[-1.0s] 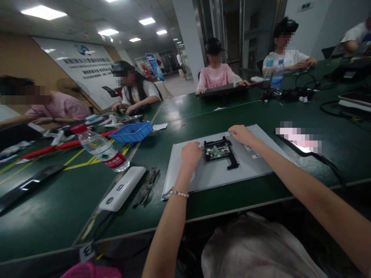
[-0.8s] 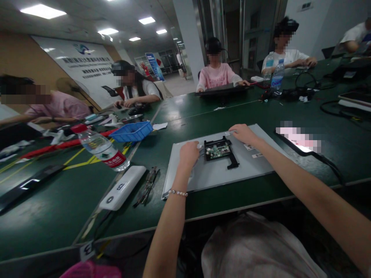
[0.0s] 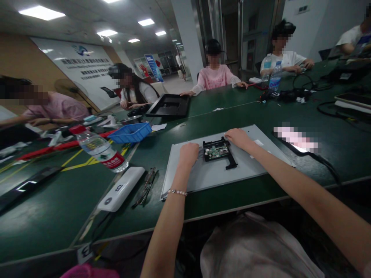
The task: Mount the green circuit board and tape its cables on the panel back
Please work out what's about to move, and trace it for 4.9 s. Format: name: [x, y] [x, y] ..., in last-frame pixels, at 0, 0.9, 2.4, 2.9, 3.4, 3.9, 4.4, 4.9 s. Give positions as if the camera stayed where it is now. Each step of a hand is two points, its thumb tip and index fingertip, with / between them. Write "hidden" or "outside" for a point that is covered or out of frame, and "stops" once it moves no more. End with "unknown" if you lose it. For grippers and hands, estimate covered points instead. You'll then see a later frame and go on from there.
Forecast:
gray cable: [166, 194] [179, 181] stops
left hand: [197, 148]/[196, 151] [218, 151]/[209, 151] [217, 151]/[208, 146] [217, 151]/[207, 146] [216, 151]/[205, 147] [215, 152]/[206, 147] [215, 151]/[205, 143] [211, 146]/[206, 139]
right hand: [228, 137]/[226, 138] [227, 136]/[225, 137] [221, 140]/[219, 143] [219, 140]/[217, 141] [219, 140]/[217, 141] [218, 141]/[216, 142] [222, 134]/[219, 135] [242, 141]/[239, 136]

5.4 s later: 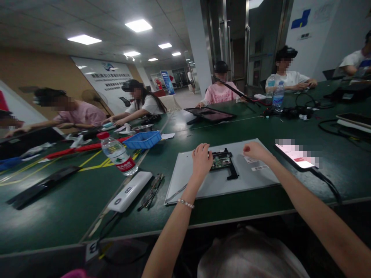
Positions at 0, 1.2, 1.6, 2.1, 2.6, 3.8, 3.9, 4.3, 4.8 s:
white tape strip: hidden [232, 162] [232, 168] [236, 168] [236, 167] [235, 168] [236, 167] [246, 149] [244, 147]
left hand: [209, 152]/[210, 146] [204, 151]/[208, 145] [221, 158]/[228, 155] [230, 170]/[238, 169] [230, 171]/[239, 170] [229, 172]/[239, 165] [229, 170]/[238, 163] [207, 153]/[208, 149] [206, 156]/[208, 158]
right hand: [244, 153]/[244, 153] [240, 160]/[236, 158] [240, 167]/[238, 165] [238, 170]/[237, 167] [238, 166]/[237, 166] [238, 167]/[237, 167] [241, 167]/[238, 166] [253, 150]/[250, 149] [243, 148]/[240, 146]

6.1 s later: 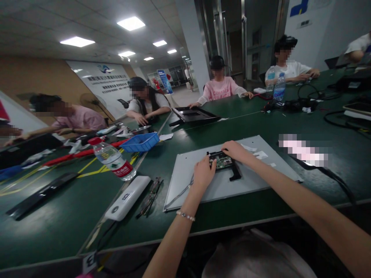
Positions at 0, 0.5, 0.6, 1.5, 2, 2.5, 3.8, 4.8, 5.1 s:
left hand: [215, 160]/[211, 157] [214, 161]/[211, 155] [214, 160]/[211, 155] [214, 160]/[211, 155] [213, 160]/[211, 156] [214, 161]/[211, 156] [214, 160]/[210, 154] [205, 159]/[206, 155] [207, 159]/[209, 155]
right hand: [224, 151]/[222, 152] [234, 143]/[231, 144] [238, 145]/[234, 145] [235, 144]/[234, 145] [224, 151]/[223, 153] [222, 151]/[221, 153] [223, 150]/[221, 151] [231, 146]/[229, 145] [230, 146]/[229, 146]

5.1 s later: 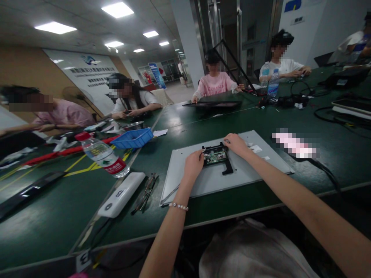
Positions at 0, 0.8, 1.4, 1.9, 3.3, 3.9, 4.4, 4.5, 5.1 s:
left hand: [202, 154]/[204, 150] [203, 153]/[202, 149] [196, 150]/[198, 149] [192, 156]/[197, 154] [200, 153]/[202, 153] [205, 153]/[203, 152] [211, 155]/[206, 154] stops

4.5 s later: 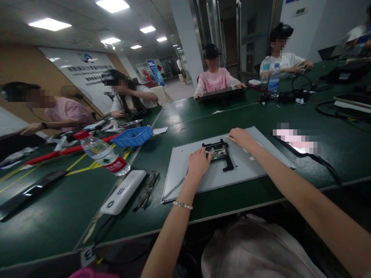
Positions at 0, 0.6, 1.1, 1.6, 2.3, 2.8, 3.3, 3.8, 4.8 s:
left hand: [212, 152]/[206, 151] [212, 153]/[206, 148] [212, 153]/[207, 148] [212, 152]/[207, 148] [212, 152]/[206, 146] [211, 152]/[204, 146] [211, 152]/[204, 146] [211, 152]/[204, 146] [204, 151]/[204, 147]
right hand: [230, 137]/[231, 138] [221, 139]/[219, 139] [221, 142]/[219, 144] [218, 143]/[218, 144] [218, 142]/[217, 144] [217, 143]/[216, 143] [217, 141]/[216, 143] [218, 138]/[215, 139] [228, 138]/[227, 140]

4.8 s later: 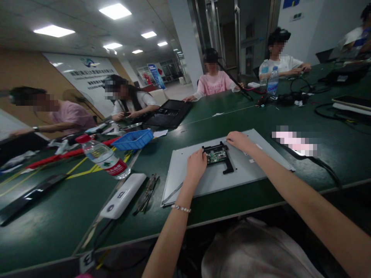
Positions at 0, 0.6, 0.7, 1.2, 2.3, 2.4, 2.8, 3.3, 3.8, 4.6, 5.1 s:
left hand: [204, 154]/[204, 150] [207, 154]/[206, 151] [208, 154]/[206, 152] [209, 154]/[204, 149] [219, 162]/[219, 154] stops
right hand: [228, 140]/[227, 142] [228, 140]/[227, 141] [228, 140]/[227, 141] [227, 137]/[224, 138] [218, 145]/[217, 147] [217, 144]/[217, 147] [217, 145]/[216, 147] [217, 146]/[216, 148] [216, 145]/[215, 147] [206, 146]/[202, 147] [207, 145]/[204, 146]

